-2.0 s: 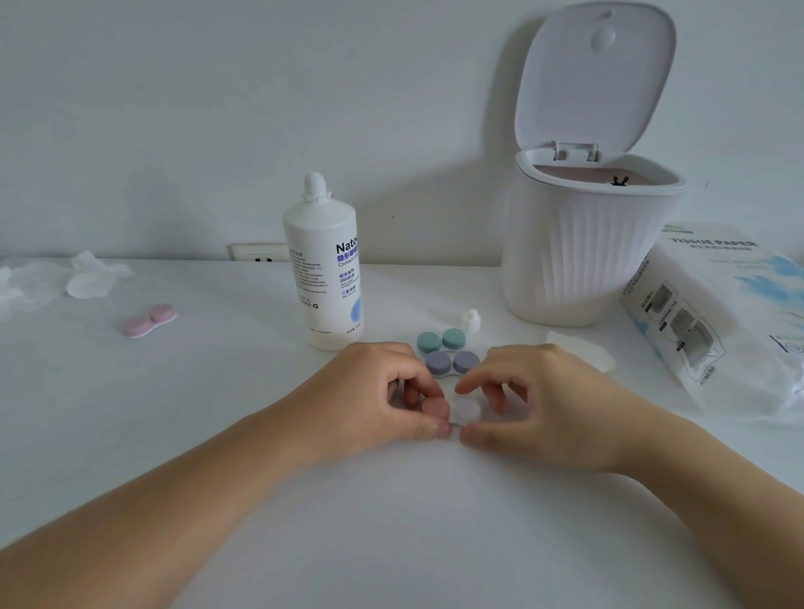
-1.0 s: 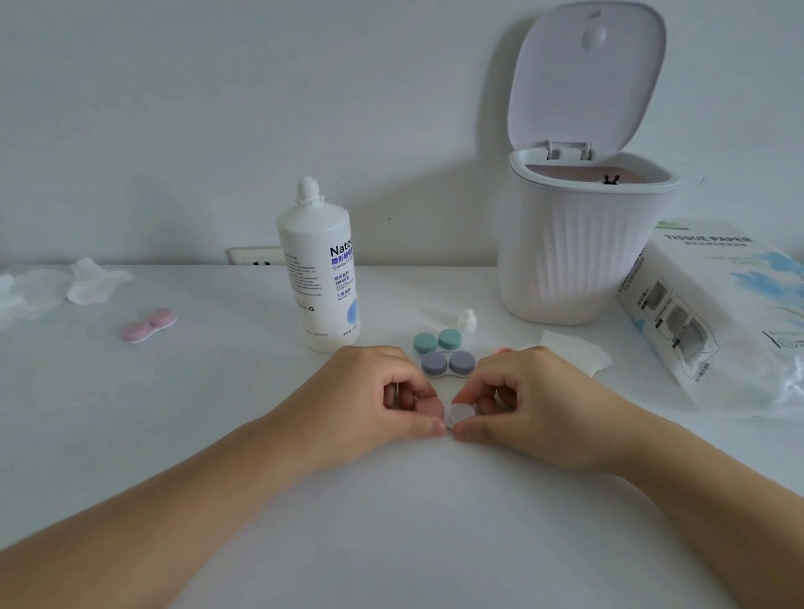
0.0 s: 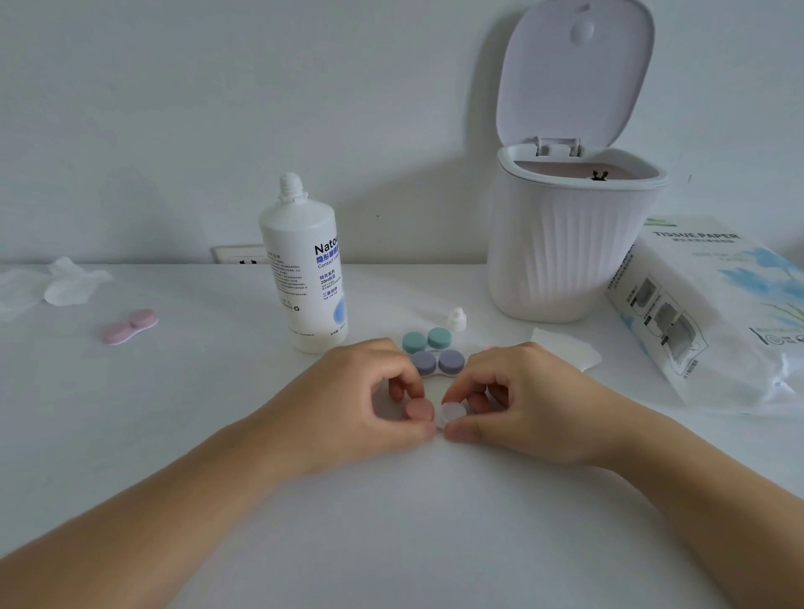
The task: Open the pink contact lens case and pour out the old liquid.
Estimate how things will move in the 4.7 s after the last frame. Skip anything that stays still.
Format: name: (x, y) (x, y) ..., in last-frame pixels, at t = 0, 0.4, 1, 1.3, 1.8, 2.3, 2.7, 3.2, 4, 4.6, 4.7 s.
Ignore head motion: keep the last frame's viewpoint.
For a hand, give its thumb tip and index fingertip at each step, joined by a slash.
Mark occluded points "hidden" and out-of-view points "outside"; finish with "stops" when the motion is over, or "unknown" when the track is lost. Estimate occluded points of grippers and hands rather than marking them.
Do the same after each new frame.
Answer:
white contact lens case base: (437, 416) (437, 415) (438, 415) (439, 417) (438, 416) (438, 417) (437, 415) (436, 417) (432, 391) (454, 328) (461, 307)
coral pink lens case cap: (420, 409) (420, 410) (420, 408) (419, 393) (394, 378) stops
folded white tissue: (565, 349) (565, 349) (565, 349) (565, 349) (565, 349) (565, 349) (565, 349) (558, 355) (549, 363) stops
left hand: (436, 427)/(419, 406) (429, 425)/(430, 407) (432, 428)/(444, 396) (445, 413)/(431, 391) (409, 393)/(393, 372) (404, 394)/(412, 366) (430, 443)/(429, 407) (430, 437)/(428, 415) (420, 408)/(421, 387) (440, 339)/(441, 331) (447, 317)/(446, 307)
right hand: (443, 429)/(447, 408) (445, 431)/(448, 408) (446, 432)/(447, 410) (445, 432)/(449, 411) (450, 431)/(452, 412) (451, 429)/(446, 410) (448, 428)/(443, 408) (464, 387)/(460, 359) (533, 366)/(550, 355) (540, 360)/(549, 357) (539, 359)/(550, 357)

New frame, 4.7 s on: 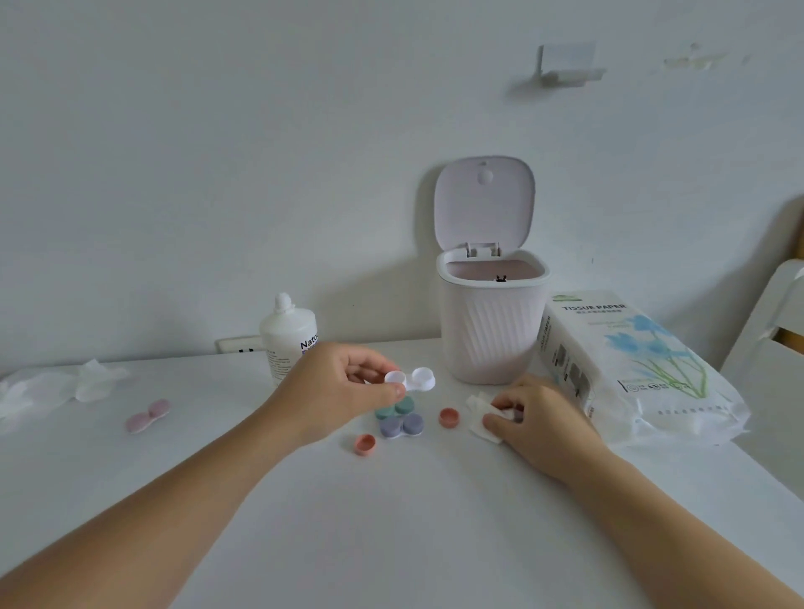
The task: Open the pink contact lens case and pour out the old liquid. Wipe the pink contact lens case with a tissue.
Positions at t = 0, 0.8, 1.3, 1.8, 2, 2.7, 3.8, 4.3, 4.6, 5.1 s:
white contact lens case base: (410, 380) (458, 247) (468, 256) (476, 247) (476, 247) (476, 248) (417, 327) (398, 380) (395, 385) (399, 396)
folded white tissue: (490, 417) (492, 416) (494, 414) (493, 415) (493, 416) (494, 415) (492, 394) (418, 354) (407, 382) (405, 411)
left hand: (400, 389)/(399, 382) (457, 245)/(450, 242) (462, 255)/(471, 255) (473, 235)/(481, 236) (468, 229)/(486, 233) (471, 239)/(472, 242) (410, 334)/(405, 316) (390, 396)/(389, 366) (393, 400)/(392, 370) (391, 401)/(401, 376)
right hand: (484, 415)/(494, 413) (484, 408)/(490, 405) (485, 406)/(492, 406) (485, 405)/(492, 406) (485, 407)/(492, 408) (486, 405)/(491, 405) (491, 389)/(490, 393) (427, 349)/(421, 358) (417, 364)/(410, 380) (403, 405)/(411, 428)

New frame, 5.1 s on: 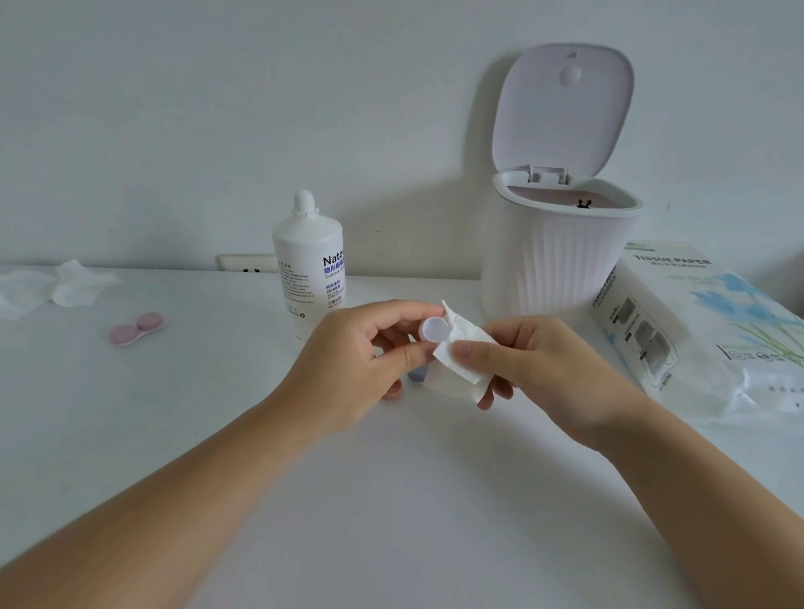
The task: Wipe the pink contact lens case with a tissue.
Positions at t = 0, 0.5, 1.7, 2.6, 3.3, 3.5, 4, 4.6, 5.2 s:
white contact lens case base: (443, 335) (443, 342) (421, 339) (433, 345) (447, 357) (445, 354) (453, 357) (426, 326) (431, 339)
folded white tissue: (461, 353) (465, 356) (471, 327) (472, 335) (470, 345) (469, 348) (474, 340) (527, 320) hidden
left hand: (430, 341)/(447, 311) (436, 350)/(445, 328) (418, 334)/(433, 309) (450, 356)/(438, 325) (451, 383)/(436, 362) (441, 369)/(440, 349) (460, 385)/(434, 364) (424, 347)/(412, 330) (432, 352)/(416, 343)
right hand: (451, 346)/(455, 375) (451, 345)/(470, 385) (478, 308)/(470, 355) (461, 324)/(459, 362) (457, 331)/(461, 376) (455, 337)/(466, 383) (462, 326)/(475, 377) (518, 315)/(517, 299) (520, 344)/(497, 320)

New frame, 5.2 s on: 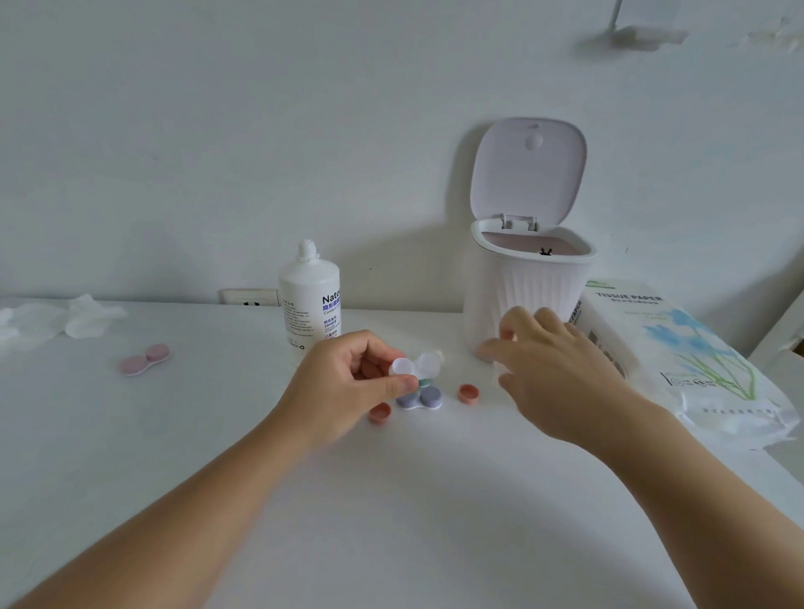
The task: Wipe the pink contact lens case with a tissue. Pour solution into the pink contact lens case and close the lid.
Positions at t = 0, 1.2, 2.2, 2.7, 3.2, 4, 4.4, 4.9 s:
white contact lens case base: (416, 368) (431, 364) (443, 350) (439, 355) (430, 367) (426, 376) stops
white lens solution bottle: (310, 305) (310, 305) (317, 319) (342, 317) (345, 337) stops
left hand: (417, 380)/(403, 372) (412, 365)/(402, 351) (331, 339)/(320, 293) (352, 362)/(338, 289) (340, 371)/(345, 303) (329, 361)/(346, 309) (316, 356)/(345, 307) (316, 354)/(346, 308)
right hand: (495, 372)/(475, 351) (436, 372)/(437, 362) (449, 357)/(451, 351) (445, 365)/(440, 351) (436, 380)/(433, 363) (436, 384)/(428, 367) (435, 387)/(427, 368) (436, 388)/(426, 373)

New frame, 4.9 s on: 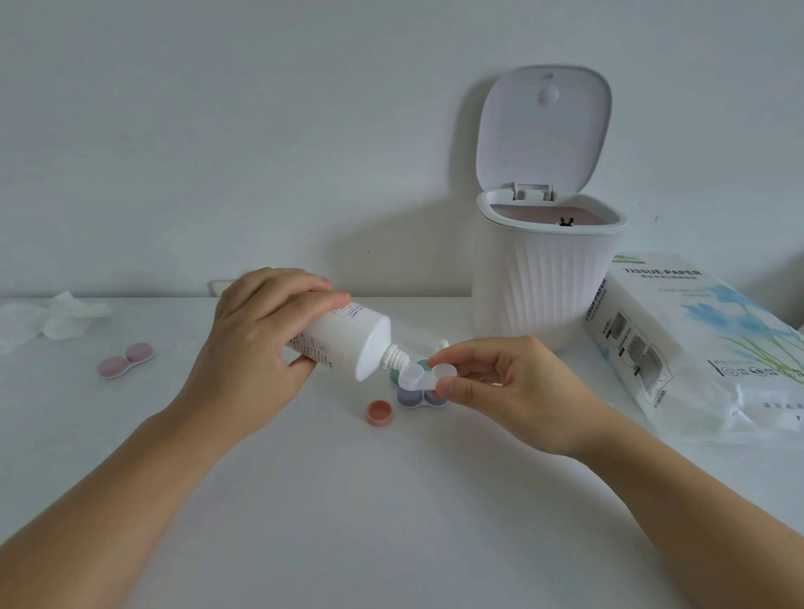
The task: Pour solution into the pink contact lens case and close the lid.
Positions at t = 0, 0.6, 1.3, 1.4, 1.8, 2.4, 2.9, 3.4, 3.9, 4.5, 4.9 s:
white contact lens case base: (427, 377) (427, 379) (426, 379) (426, 379) (425, 380) (425, 379) (429, 368) (431, 370) (433, 396) (433, 425) (431, 429)
white lens solution bottle: (334, 333) (336, 331) (335, 332) (335, 332) (335, 334) (334, 334) (327, 328) (312, 311) (305, 316) stops
left hand: (308, 349)/(337, 296) (302, 343)/(335, 294) (299, 343)/(335, 297) (300, 343)/(336, 297) (298, 346)/(336, 301) (301, 344)/(337, 299) (316, 357)/(327, 294) (317, 355)/(308, 282) (328, 339)/(299, 282) stops
right hand: (441, 385)/(429, 368) (439, 385)/(429, 370) (438, 385)/(429, 371) (438, 385)/(427, 370) (436, 386)/(426, 369) (438, 385)/(427, 370) (442, 373)/(430, 358) (446, 375)/(438, 361) (441, 405)/(440, 391) (442, 446)/(449, 423) (430, 468)/(454, 433)

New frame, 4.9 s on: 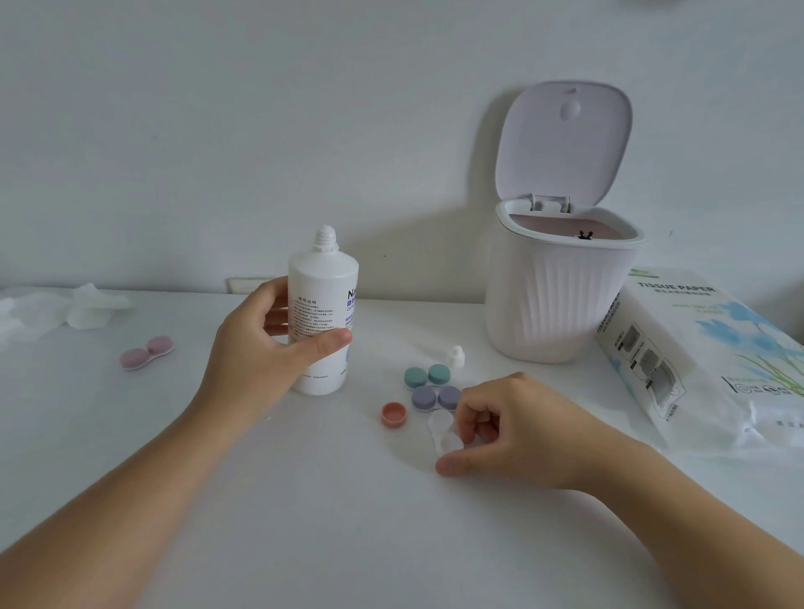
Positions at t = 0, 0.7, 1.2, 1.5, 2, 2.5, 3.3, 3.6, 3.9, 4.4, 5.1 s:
white contact lens case base: (446, 433) (435, 434) (432, 435) (433, 432) (444, 389) (450, 378) (444, 395) stops
white lens solution bottle: (322, 318) (317, 316) (314, 317) (316, 316) (337, 319) (346, 342) (353, 347) stops
left hand: (346, 335)/(317, 288) (336, 335)/(317, 285) (326, 343)/(312, 289) (324, 346)/(315, 295) (346, 367)/(333, 291) (336, 375)/(346, 310) (326, 364)/(348, 308) (324, 364)/(351, 310) stops
right hand: (445, 471)/(467, 438) (442, 433)/(420, 401) (448, 447)/(446, 422) (446, 443)/(446, 426) (457, 403)/(451, 387) (460, 395)/(460, 379) (457, 404)/(455, 396) (457, 407)/(454, 397) stops

